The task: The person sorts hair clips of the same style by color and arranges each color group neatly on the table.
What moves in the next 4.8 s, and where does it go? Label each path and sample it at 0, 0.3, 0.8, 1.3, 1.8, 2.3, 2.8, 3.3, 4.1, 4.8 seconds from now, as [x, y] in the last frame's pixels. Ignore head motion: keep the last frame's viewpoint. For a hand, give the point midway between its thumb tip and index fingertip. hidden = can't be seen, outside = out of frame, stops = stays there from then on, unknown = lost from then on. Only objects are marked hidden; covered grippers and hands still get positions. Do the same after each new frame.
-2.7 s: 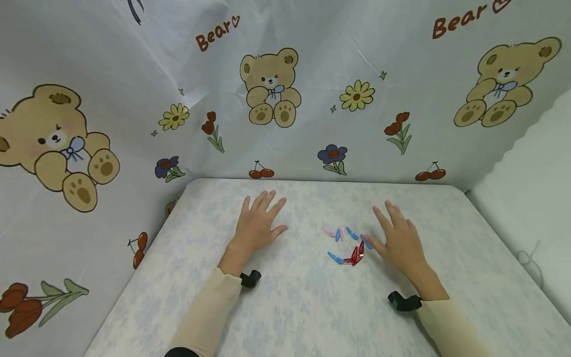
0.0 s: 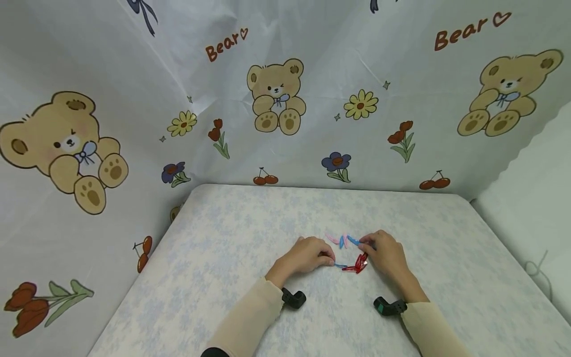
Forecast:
blue hair clip: [340, 265] [338, 259] [321, 231] [306, 224] [295, 224] [293, 237] stops
blue hair clip: [353, 241] [354, 241] [352, 234] [333, 231] [308, 235] [294, 243] stops
left hand: [338, 264] [335, 258] [318, 232] [304, 227] [294, 225] [293, 233] stops
right hand: [365, 246] [365, 245] [363, 239] [344, 236] [319, 238] [305, 244] [301, 247] [301, 245] [333, 225] [344, 246]

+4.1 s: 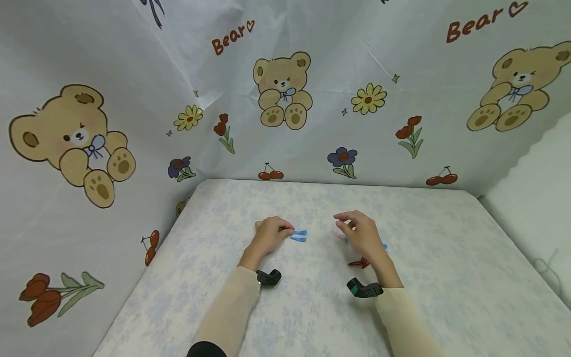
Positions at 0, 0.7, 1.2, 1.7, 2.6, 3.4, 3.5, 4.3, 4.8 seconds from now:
blue hair clip: [347, 238] [347, 238] [348, 236] [349, 235] [350, 229] [350, 228] [347, 225] [331, 223] [318, 228]
right hand: [340, 221] [350, 242] [351, 244] [351, 237] [352, 232] [356, 224] [355, 222] [341, 221] [328, 228]

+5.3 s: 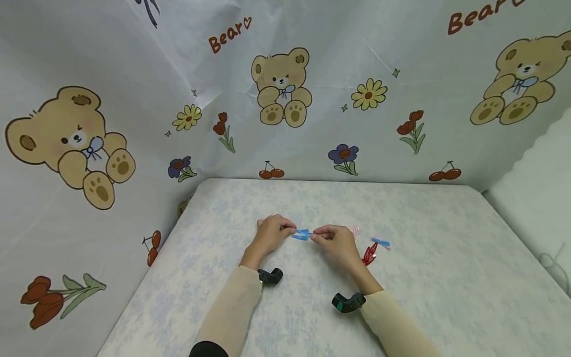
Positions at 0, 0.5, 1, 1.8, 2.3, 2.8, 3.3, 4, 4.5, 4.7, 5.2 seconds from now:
blue hair clip: [307, 234] [300, 241] stops
right hand: [316, 236] [310, 242] [307, 244] [308, 245] [308, 244] [308, 240] [326, 230] [371, 231] [392, 232] [395, 236] [390, 243]

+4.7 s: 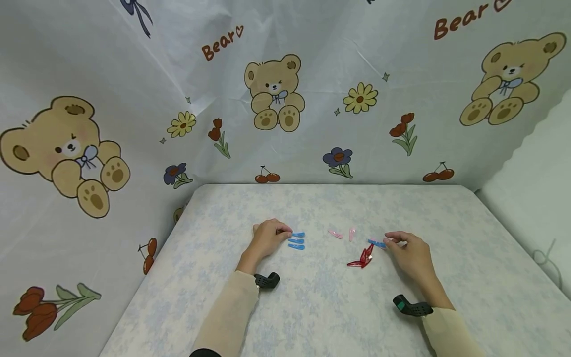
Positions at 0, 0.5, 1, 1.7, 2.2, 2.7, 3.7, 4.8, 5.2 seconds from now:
blue hair clip: [377, 243] [377, 242] [377, 243] [374, 242] [374, 238] [359, 234] [304, 238] [295, 254] [295, 255]
right hand: [390, 237] [386, 244] [386, 245] [385, 246] [384, 242] [369, 237] [315, 241] [303, 256] [304, 257]

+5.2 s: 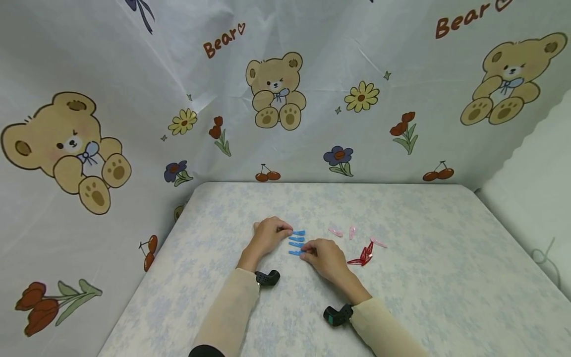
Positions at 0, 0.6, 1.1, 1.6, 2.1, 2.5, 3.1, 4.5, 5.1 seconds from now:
pink hair clip: [336, 233] [336, 233] [336, 233] [336, 233] [336, 233] [336, 233] [337, 234] [332, 231] [320, 219]
pink hair clip: [352, 233] [352, 233] [352, 233] [352, 233] [352, 233] [352, 233] [350, 232] [345, 230] [337, 224]
left hand: [296, 232] [296, 231] [296, 223] [331, 218] [350, 226] [342, 229] [341, 233] [334, 230] [322, 219]
right hand: [304, 255] [304, 255] [331, 228] [354, 214] [362, 218] [356, 230] [355, 231] [357, 229] [347, 224]

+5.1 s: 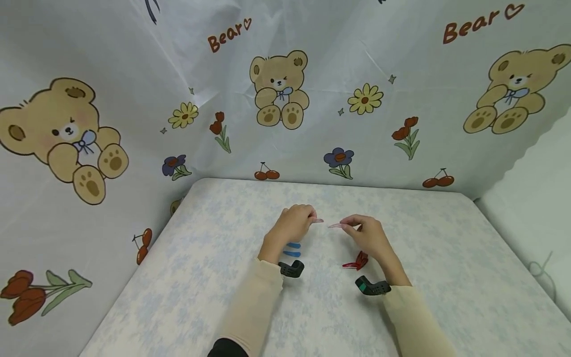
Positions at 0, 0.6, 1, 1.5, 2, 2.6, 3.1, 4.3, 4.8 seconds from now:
pink hair clip: [319, 220] [312, 223] [315, 229] [314, 233] stops
pink hair clip: [335, 226] [318, 233] [311, 240] stops
left hand: [320, 221] [312, 225] [316, 230] [314, 233] stops
right hand: [346, 226] [328, 235] [322, 241] [321, 241] [322, 241] [325, 239] [350, 229] [387, 247] [387, 250]

